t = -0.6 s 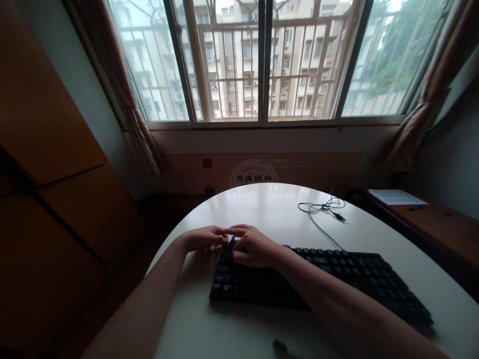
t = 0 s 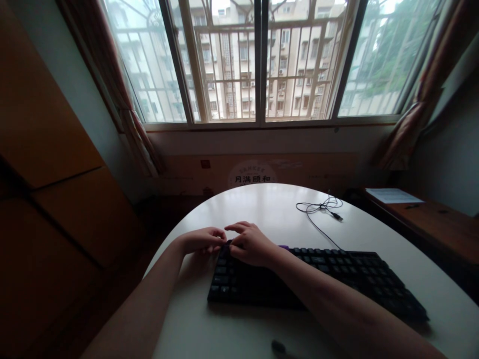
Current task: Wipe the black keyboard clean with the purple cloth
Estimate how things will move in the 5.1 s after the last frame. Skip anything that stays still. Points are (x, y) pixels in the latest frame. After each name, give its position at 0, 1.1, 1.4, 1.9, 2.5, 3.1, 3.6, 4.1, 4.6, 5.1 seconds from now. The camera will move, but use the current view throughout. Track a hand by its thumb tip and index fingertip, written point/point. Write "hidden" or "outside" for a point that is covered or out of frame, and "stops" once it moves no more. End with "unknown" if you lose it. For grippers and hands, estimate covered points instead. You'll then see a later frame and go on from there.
purple cloth: (231, 245) (273, 252) (253, 270) (233, 264) (232, 264) (233, 262) (232, 261) (233, 262) (261, 260) (247, 236)
left hand: (229, 244)/(225, 245) (230, 245)/(225, 247) (231, 251)/(228, 250) (230, 255)/(228, 250) (231, 255)/(228, 249) (230, 254)/(227, 249) (230, 254)/(228, 249) (231, 254)/(227, 249) (235, 239)/(230, 241) (241, 214)/(240, 216)
right hand: (231, 250)/(229, 255) (263, 234)/(250, 230) (242, 257)/(236, 256) (237, 256)/(235, 245) (236, 256)/(235, 244) (234, 253)/(235, 243) (235, 253)/(233, 244) (235, 254)/(234, 245) (261, 241)/(258, 238) (246, 220)/(251, 223)

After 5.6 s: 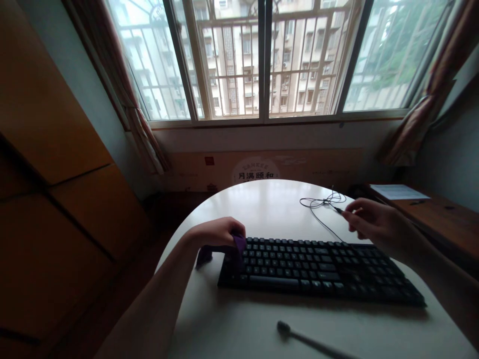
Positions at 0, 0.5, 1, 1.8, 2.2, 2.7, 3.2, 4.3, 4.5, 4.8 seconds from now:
purple cloth: (227, 250) (241, 253) (243, 254) (244, 253) (246, 253) (246, 254) (248, 254) (242, 254) (245, 252) (246, 250)
left hand: (240, 247)/(240, 246) (248, 247)/(252, 239) (247, 247)/(251, 243) (247, 247)/(251, 243) (258, 247)/(251, 241) (253, 246)/(251, 242) (257, 247)/(251, 242) (260, 242)/(256, 240) (255, 240)/(256, 238) (257, 239)/(258, 239)
right hand: (341, 216)/(345, 217) (378, 221)/(379, 223) (365, 229)/(364, 226) (358, 230)/(357, 228) stops

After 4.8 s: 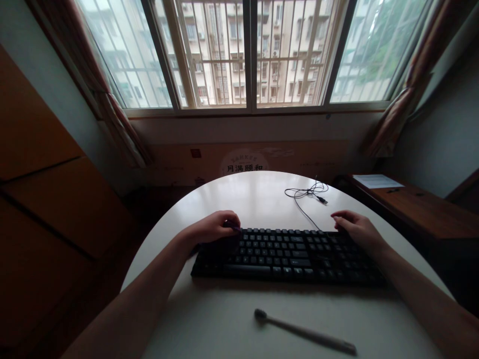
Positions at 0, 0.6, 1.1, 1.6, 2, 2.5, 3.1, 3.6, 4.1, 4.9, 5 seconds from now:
left hand: (236, 232)/(238, 232) (238, 237)/(240, 232) (236, 238)/(240, 233) (238, 237)/(240, 233) (239, 239)/(240, 232) (237, 237)/(240, 232) (243, 235)/(242, 233) (247, 236)/(243, 232) stops

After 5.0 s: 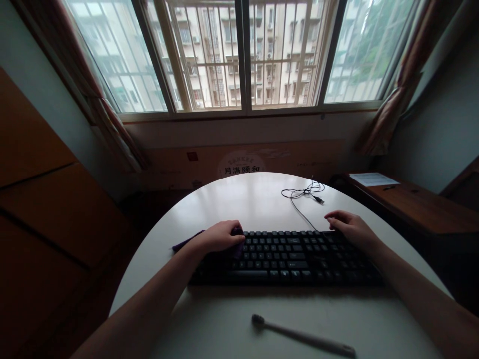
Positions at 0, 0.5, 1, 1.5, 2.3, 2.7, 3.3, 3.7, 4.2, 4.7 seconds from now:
purple cloth: (223, 252) (223, 252) (224, 251) (227, 251) (225, 253) (226, 251) (226, 252) (225, 253) (203, 243) (202, 240)
left hand: (244, 239)/(242, 236) (245, 239)/(241, 236) (245, 238)/(241, 234) (237, 238)/(239, 235) (251, 239)/(250, 234) (251, 241)/(251, 234) (251, 241)/(252, 235) (250, 237)/(252, 233) (254, 232)/(256, 228) (253, 242)/(259, 243)

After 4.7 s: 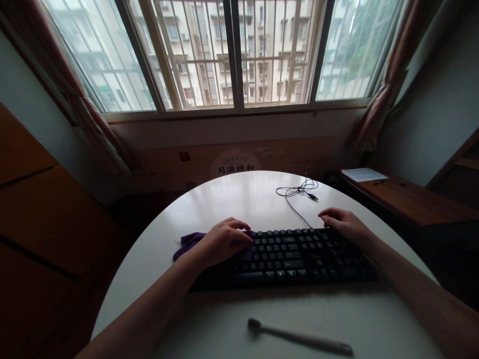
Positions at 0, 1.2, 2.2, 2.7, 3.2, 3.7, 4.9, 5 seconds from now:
left hand: (248, 244)/(254, 244) (250, 245)/(252, 247) (250, 243)/(254, 244) (252, 240)/(254, 244) (259, 247)/(262, 245) stops

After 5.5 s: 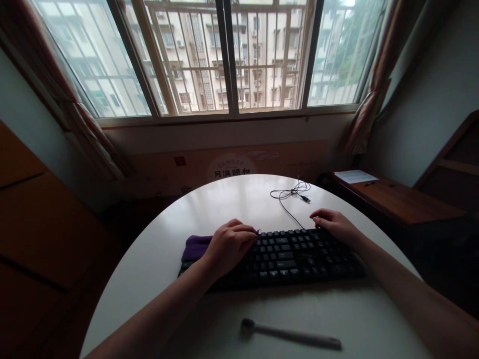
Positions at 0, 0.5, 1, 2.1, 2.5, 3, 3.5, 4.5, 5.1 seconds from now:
purple cloth: (199, 248) (206, 246) (207, 245) (206, 246) (213, 244) (214, 243) (215, 243) (209, 244) (226, 239)
left hand: (257, 240)/(261, 242) (260, 247)/(264, 248) (259, 247)/(263, 244) (260, 244)/(267, 238) (262, 248)/(270, 243) (261, 250)/(270, 246) (263, 250)/(270, 247) (260, 233)/(263, 235) (269, 243)/(277, 243)

